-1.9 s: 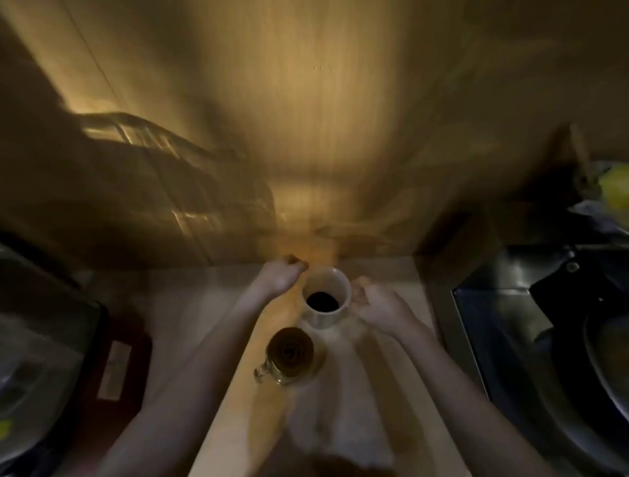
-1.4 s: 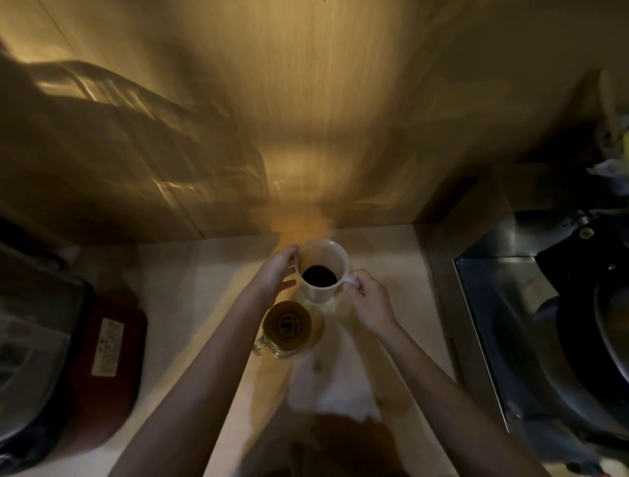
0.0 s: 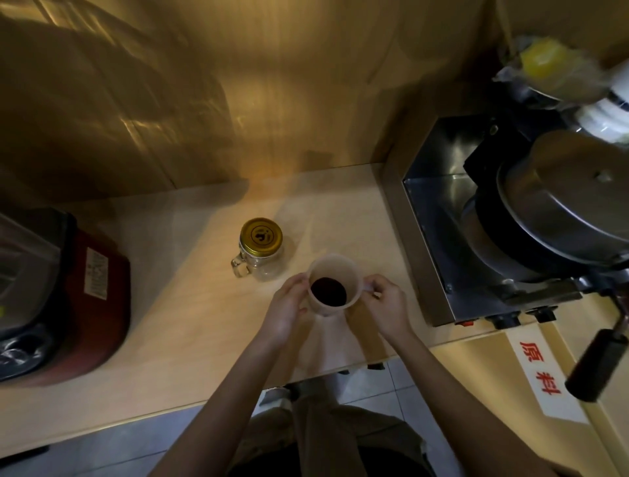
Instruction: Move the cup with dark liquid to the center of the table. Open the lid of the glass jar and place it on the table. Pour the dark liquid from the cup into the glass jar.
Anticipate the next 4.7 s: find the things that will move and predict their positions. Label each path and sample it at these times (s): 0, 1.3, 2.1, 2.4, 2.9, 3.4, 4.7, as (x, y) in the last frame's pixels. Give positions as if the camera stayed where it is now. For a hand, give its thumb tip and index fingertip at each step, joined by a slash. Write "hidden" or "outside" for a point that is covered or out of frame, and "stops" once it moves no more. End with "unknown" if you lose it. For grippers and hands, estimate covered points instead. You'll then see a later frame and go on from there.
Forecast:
translucent plastic measuring cup: (332, 286) (332, 285) (332, 285) (332, 285) (332, 285) (332, 286) (301, 221)
gold metal jar lid: (260, 236) (281, 205) (297, 226) stops
left hand: (309, 280)/(314, 272) (280, 258)/(251, 230) (277, 263)/(247, 233) (277, 262)/(248, 233) (277, 263)/(246, 233) (277, 262)/(244, 233) (234, 241)/(244, 265)
right hand: (361, 294)/(357, 291) (264, 220)/(278, 189) (296, 245)/(302, 211) (299, 236)/(307, 208) (336, 239)/(336, 248) (352, 270)/(363, 296) (321, 203)/(327, 225)

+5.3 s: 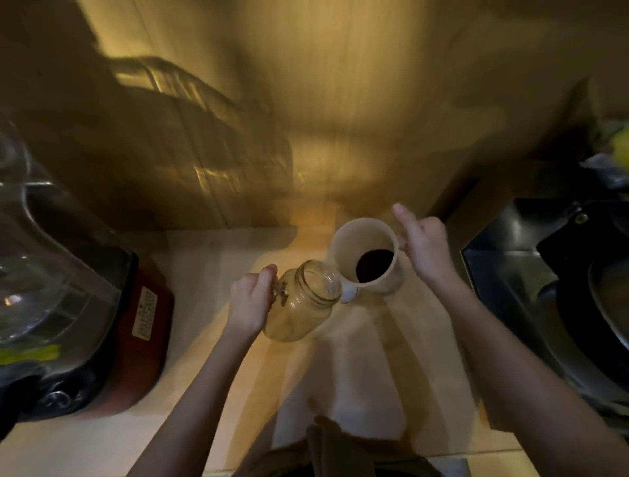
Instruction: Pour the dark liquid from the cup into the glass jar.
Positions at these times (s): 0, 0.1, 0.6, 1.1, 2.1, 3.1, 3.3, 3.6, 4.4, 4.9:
translucent plastic measuring cup: (367, 258) (367, 249) (385, 214) (365, 200) (361, 197) (355, 195) (354, 197) (355, 199) (359, 170) (359, 157)
glass jar with handle: (302, 301) (302, 297) (319, 279) (315, 264) (324, 262) stops
left hand: (273, 264)/(277, 295) (276, 254)/(281, 286) (289, 223)/(286, 267) (279, 220)/(272, 264) (287, 219)/(287, 259) (287, 214)/(289, 249) (288, 216)/(293, 247) (290, 220)/(295, 252) (287, 215)/(294, 247) (287, 215)/(294, 245)
right hand: (391, 205)/(398, 247) (383, 191)/(401, 240) (360, 146)/(407, 176) (348, 132)/(386, 164) (338, 130)/(378, 156) (332, 125)/(374, 153) (332, 126)/(375, 154) (329, 133)/(373, 159) (324, 140)/(366, 161) (322, 131)/(366, 155)

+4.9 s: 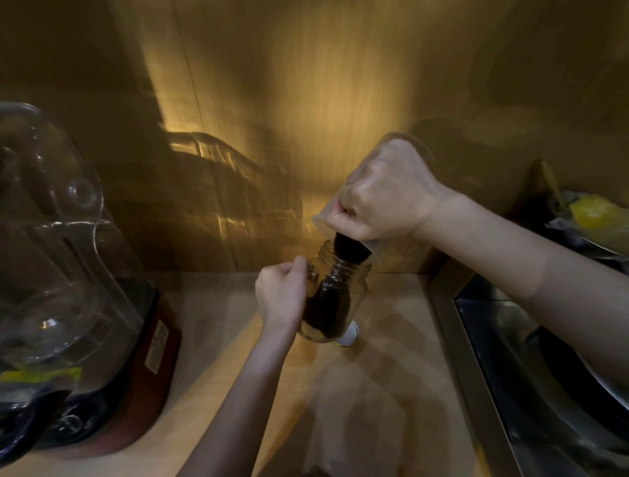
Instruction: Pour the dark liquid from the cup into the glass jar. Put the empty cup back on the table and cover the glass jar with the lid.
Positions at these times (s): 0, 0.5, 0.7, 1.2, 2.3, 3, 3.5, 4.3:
translucent plastic measuring cup: (362, 211) (368, 195) (367, 193) (369, 190) (385, 260) (335, 269) (325, 275) (326, 280)
glass jar with handle: (332, 294) (333, 294) (332, 292) (333, 294) (300, 314) (309, 344) (308, 344) (309, 339)
left hand: (301, 256)/(306, 281) (300, 258)/(305, 282) (300, 255)/(301, 282) (299, 255)/(300, 284) (261, 291)/(275, 299) (279, 325)/(283, 344) (284, 335)/(287, 344) (286, 336)/(288, 317)
right hand: (335, 192)/(366, 210) (327, 203)/(361, 214) (330, 195)/(364, 211) (329, 202)/(362, 214) (411, 222)/(415, 251) (355, 260)/(361, 275) (344, 275)/(346, 288) (329, 350)/(348, 320)

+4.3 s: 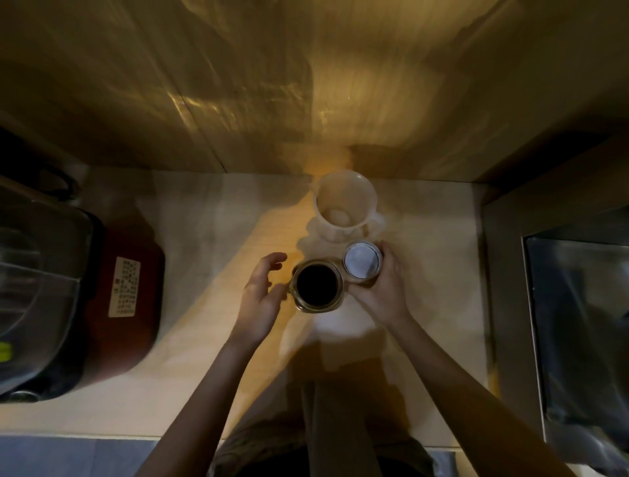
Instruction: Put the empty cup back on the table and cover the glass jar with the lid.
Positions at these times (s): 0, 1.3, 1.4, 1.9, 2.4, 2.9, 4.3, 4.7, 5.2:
glass jar with handle: (316, 286) (304, 291) (300, 292) (301, 292) (301, 291) (299, 292) (302, 291) stops
gold metal jar lid: (362, 261) (321, 277) (314, 278) (314, 279) (315, 273) (311, 278) (316, 279) stops
left hand: (285, 284)/(290, 255) (333, 321)/(306, 257) (331, 321)/(305, 256) (327, 312)/(300, 253) (327, 314)/(301, 254) (325, 315)/(301, 253) (323, 313)/(301, 253) (329, 314)/(301, 254) (328, 315)/(303, 254)
right hand: (342, 286)/(369, 248) (313, 319)/(301, 246) (308, 317)/(297, 248) (304, 308)/(300, 247) (295, 299)/(310, 249) (291, 302)/(311, 254) (298, 308)/(323, 254) (324, 304)/(350, 299) (305, 303)/(325, 258)

